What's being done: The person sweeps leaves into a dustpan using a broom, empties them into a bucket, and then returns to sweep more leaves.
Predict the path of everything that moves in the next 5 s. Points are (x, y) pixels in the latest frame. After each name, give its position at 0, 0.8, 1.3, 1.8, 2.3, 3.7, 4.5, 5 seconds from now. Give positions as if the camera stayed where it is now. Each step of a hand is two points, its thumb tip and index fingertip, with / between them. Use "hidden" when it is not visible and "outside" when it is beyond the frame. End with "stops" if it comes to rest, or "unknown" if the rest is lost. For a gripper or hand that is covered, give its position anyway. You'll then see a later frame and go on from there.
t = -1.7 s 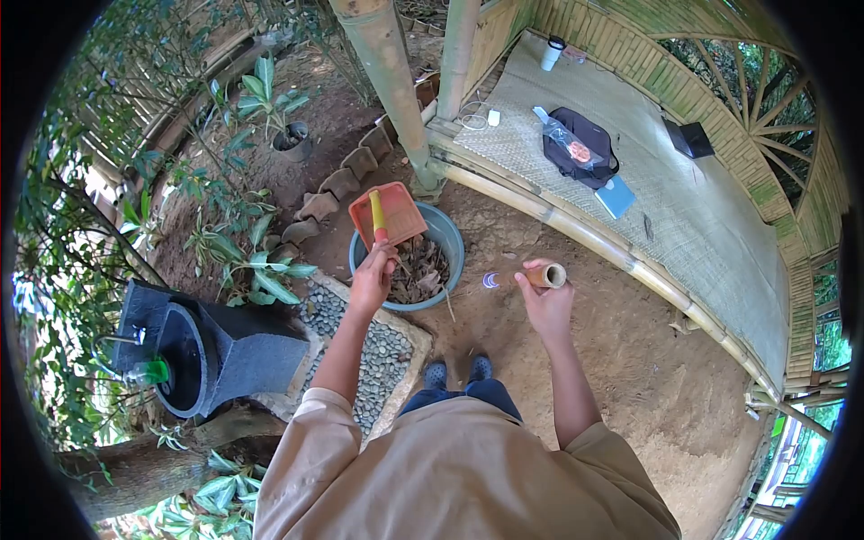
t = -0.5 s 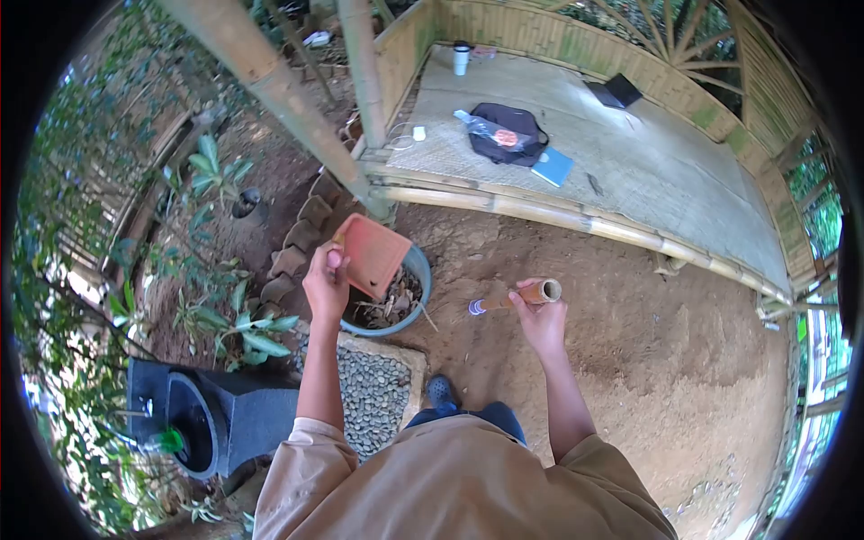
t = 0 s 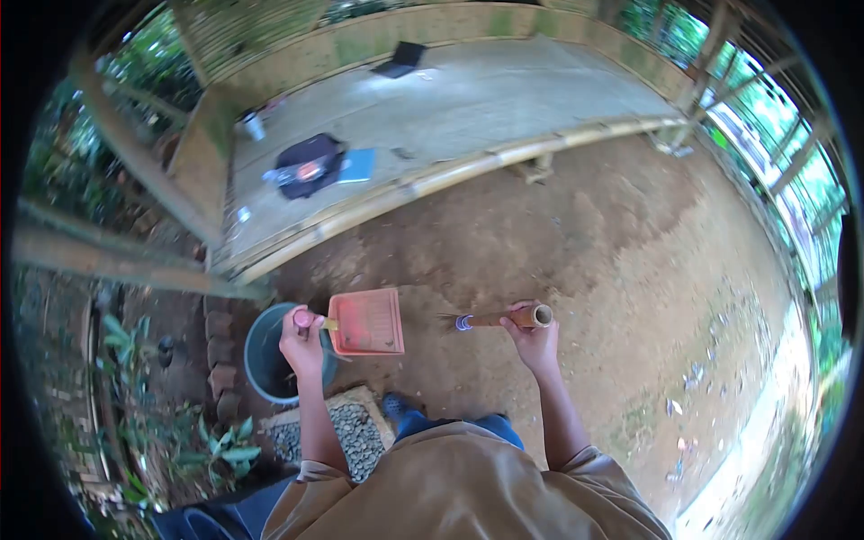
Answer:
orange dustpan with yellow handle: (365, 323) (653, 322) (696, 304) (720, 321) (745, 344) (743, 351) (733, 362) (733, 361)
bamboo-handled broom: (499, 320) (715, 370) (744, 357) (759, 377) (768, 397) (764, 393) (763, 389) (763, 380)
left hand: (319, 318)/(305, 308) (632, 279)/(628, 265) (691, 276)/(691, 266) (720, 296)/(721, 289) (748, 324)/(749, 318) (740, 340)/(743, 337) (731, 347)/(733, 346) (731, 348)/(732, 347)
right hand: (504, 320)/(514, 311) (716, 373)/(721, 374) (745, 362)/(750, 365) (758, 384)/(762, 387) (765, 401)/(769, 404) (763, 393)/(765, 396) (763, 389)/(764, 391) (761, 378)/(762, 380)

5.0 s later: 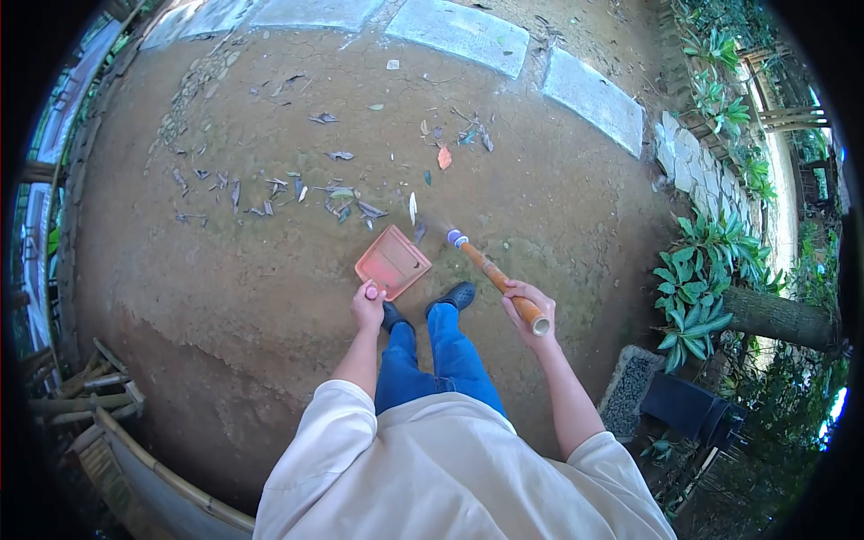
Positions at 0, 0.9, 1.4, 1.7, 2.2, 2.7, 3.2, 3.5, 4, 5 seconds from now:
orange dustpan with yellow handle: (393, 263) (371, 262) (368, 265) (363, 270) (332, 276) (330, 275) (331, 275) (330, 275) (325, 280) (302, 269)
bamboo-handled broom: (489, 270) (461, 252) (466, 281) (458, 264) (418, 248) (415, 281) (419, 272) (411, 296) (407, 270) (360, 227)
narrow white leaf: (412, 207) (389, 215) (355, 260) (362, 257) (331, 265) (332, 265) (334, 265) hidden hidden hidden
left hand: (383, 294)/(371, 282) (365, 295)/(352, 287) (357, 298)/(345, 291) (338, 308)/(326, 301) (327, 306)/(314, 299) (324, 311)/(313, 304) (328, 312)/(315, 305) (328, 312)/(316, 304) (313, 317)/(300, 311) (299, 303)/(286, 299)
right hand: (506, 301)/(510, 296) (475, 282)/(478, 274) (499, 306)/(501, 298) (488, 285)/(490, 278) (433, 275)/(435, 269) (447, 302)/(449, 295) (435, 299)/(437, 293) (440, 315)/(442, 310) (438, 292)/(440, 286) (387, 236)/(386, 228)

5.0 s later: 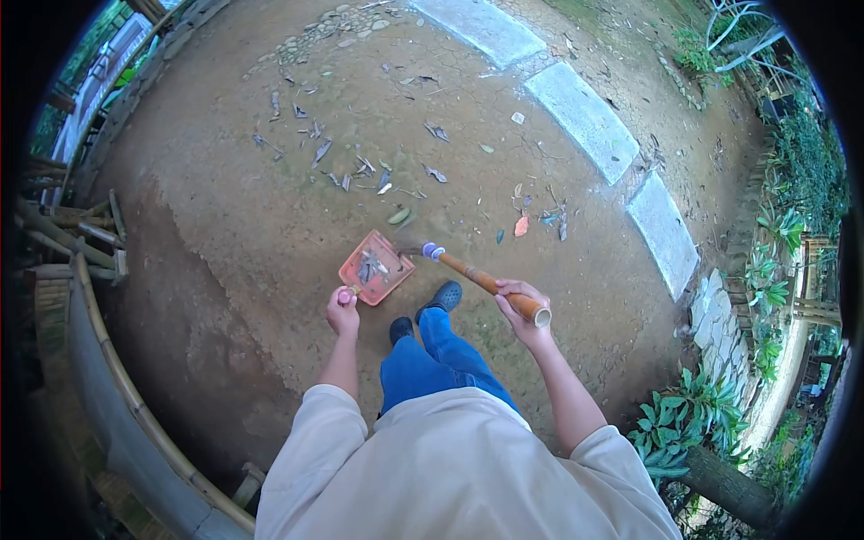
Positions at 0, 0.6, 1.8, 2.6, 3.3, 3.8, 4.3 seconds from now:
orange dustpan with yellow handle: (375, 269) (373, 282) (362, 294) (355, 283) (353, 271) (353, 273) (351, 265)
bamboo-handled broom: (479, 278) (490, 293) (476, 300) (442, 300) (399, 226) (435, 242) (450, 205)
left hand: (356, 297)/(345, 287) (341, 313)/(331, 303) (337, 320)/(327, 311) (337, 318)/(323, 314) (336, 311)/(321, 307) (334, 308)/(321, 305) (328, 292)/(315, 289)
right hand: (498, 299)/(502, 293) (509, 317)/(515, 312) (491, 328)/(499, 324) (472, 326)/(476, 320) (420, 251)/(421, 243) (473, 253)/(476, 248) (474, 226)/(478, 221)

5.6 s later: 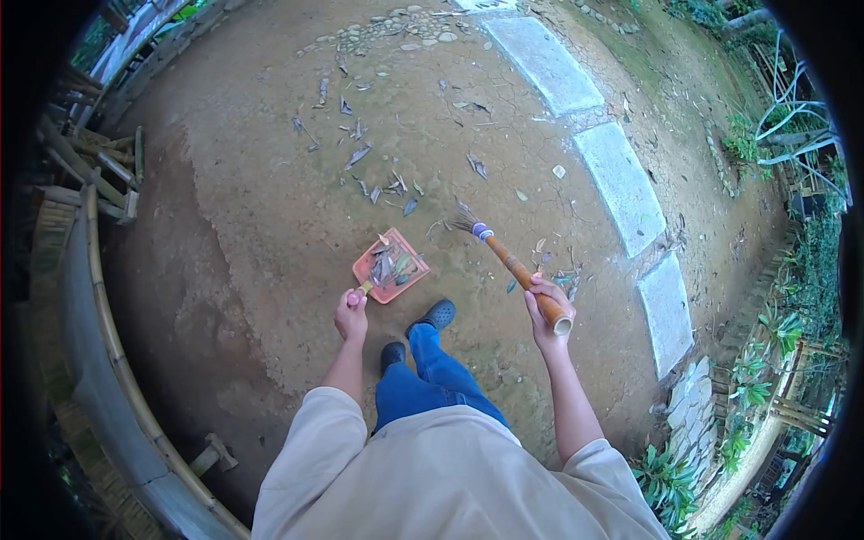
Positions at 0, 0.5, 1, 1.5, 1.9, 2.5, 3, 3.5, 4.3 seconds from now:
orange dustpan with yellow handle: (390, 266) (390, 268) (394, 276) (390, 282) (384, 285) (389, 284) (423, 259) (448, 230) (453, 229)
bamboo-handled broom: (513, 267) (498, 305) (505, 294) (491, 321) (487, 296) (497, 327) (555, 285) (556, 235) (586, 276)
left hand: (364, 298)/(351, 290) (366, 297)/(354, 287) (364, 302)/(352, 293) (360, 307)/(347, 298) (356, 310)/(343, 301) (360, 304)/(349, 295) (394, 277)/(382, 268) (421, 249)/(408, 241) (418, 246)/(409, 233)
right hand: (526, 294)/(532, 289) (524, 327)/(528, 323) (517, 323)/(523, 320) (507, 347)/(513, 341) (499, 326)/(505, 323) (524, 351)/(530, 349) (575, 310)/(580, 306) (563, 260)/(570, 256) (598, 306)/(603, 304)

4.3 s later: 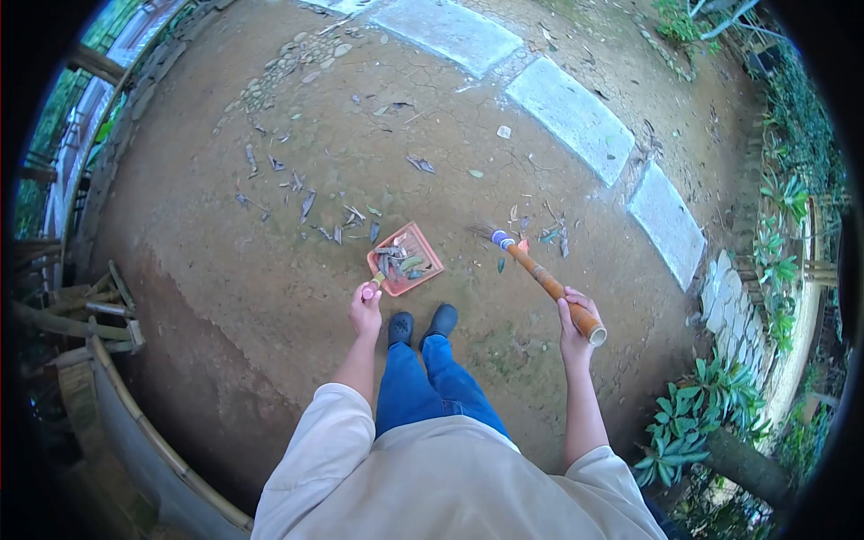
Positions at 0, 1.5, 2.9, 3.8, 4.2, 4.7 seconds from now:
orange dustpan with yellow handle: (404, 261) (443, 285) (401, 285) (433, 296) (480, 278) (524, 245)
bamboo-handled broom: (539, 275) (559, 349) (497, 352) (570, 388) (613, 363) (633, 297)
left hand: (378, 292)/(365, 283) (407, 293)/(399, 280) (362, 297)/(354, 285) (398, 289)/(391, 275) (445, 271)/(437, 257) (495, 252)/(488, 240)
right hand: (562, 302)/(566, 298) (559, 374)/(564, 375) (503, 383)/(507, 382) (577, 413)/(582, 414) (619, 383)/(624, 383) (630, 321)/(636, 320)

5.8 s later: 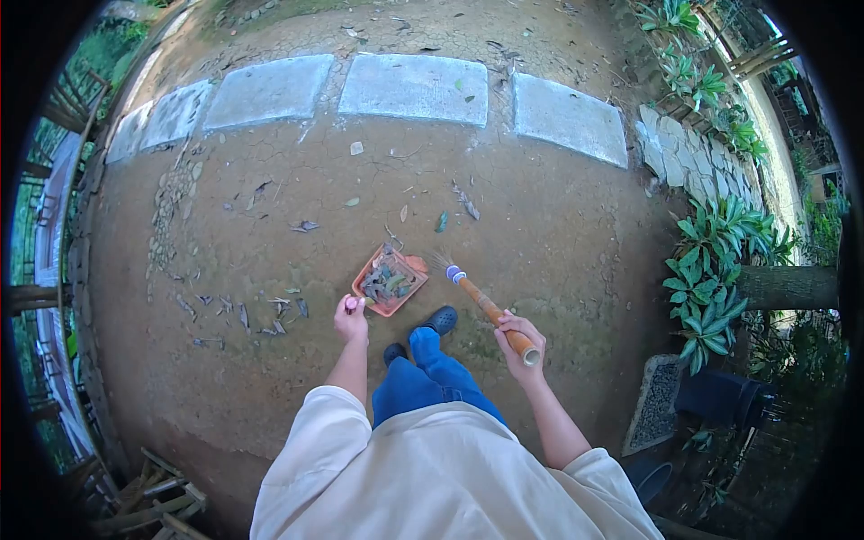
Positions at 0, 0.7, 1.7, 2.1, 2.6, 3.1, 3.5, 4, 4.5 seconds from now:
orange dustpan with yellow handle: (389, 281) (374, 273) (375, 271) (375, 270) (373, 270) (367, 275) (358, 283) (358, 282) (392, 252)
bamboo-handled broom: (485, 305) (472, 243) (455, 264) (478, 228) (462, 239) (461, 254) (427, 244) (462, 266) (525, 230)
left hand: (363, 301)/(351, 294) (354, 298)/(339, 293) (356, 301)/(340, 296) (355, 296)/(342, 292) (354, 301)/(342, 297) (343, 308)/(330, 305) (337, 315)/(325, 312) (338, 312)/(326, 307) (369, 280)/(356, 272)
right hand: (500, 332)/(505, 329) (486, 261)/(492, 255) (478, 287)/(477, 275) (499, 252)/(501, 240) (478, 261)/(481, 255) (490, 270)/(493, 262) (449, 272)/(451, 266) (502, 279)/(503, 274) (551, 249)/(553, 245)

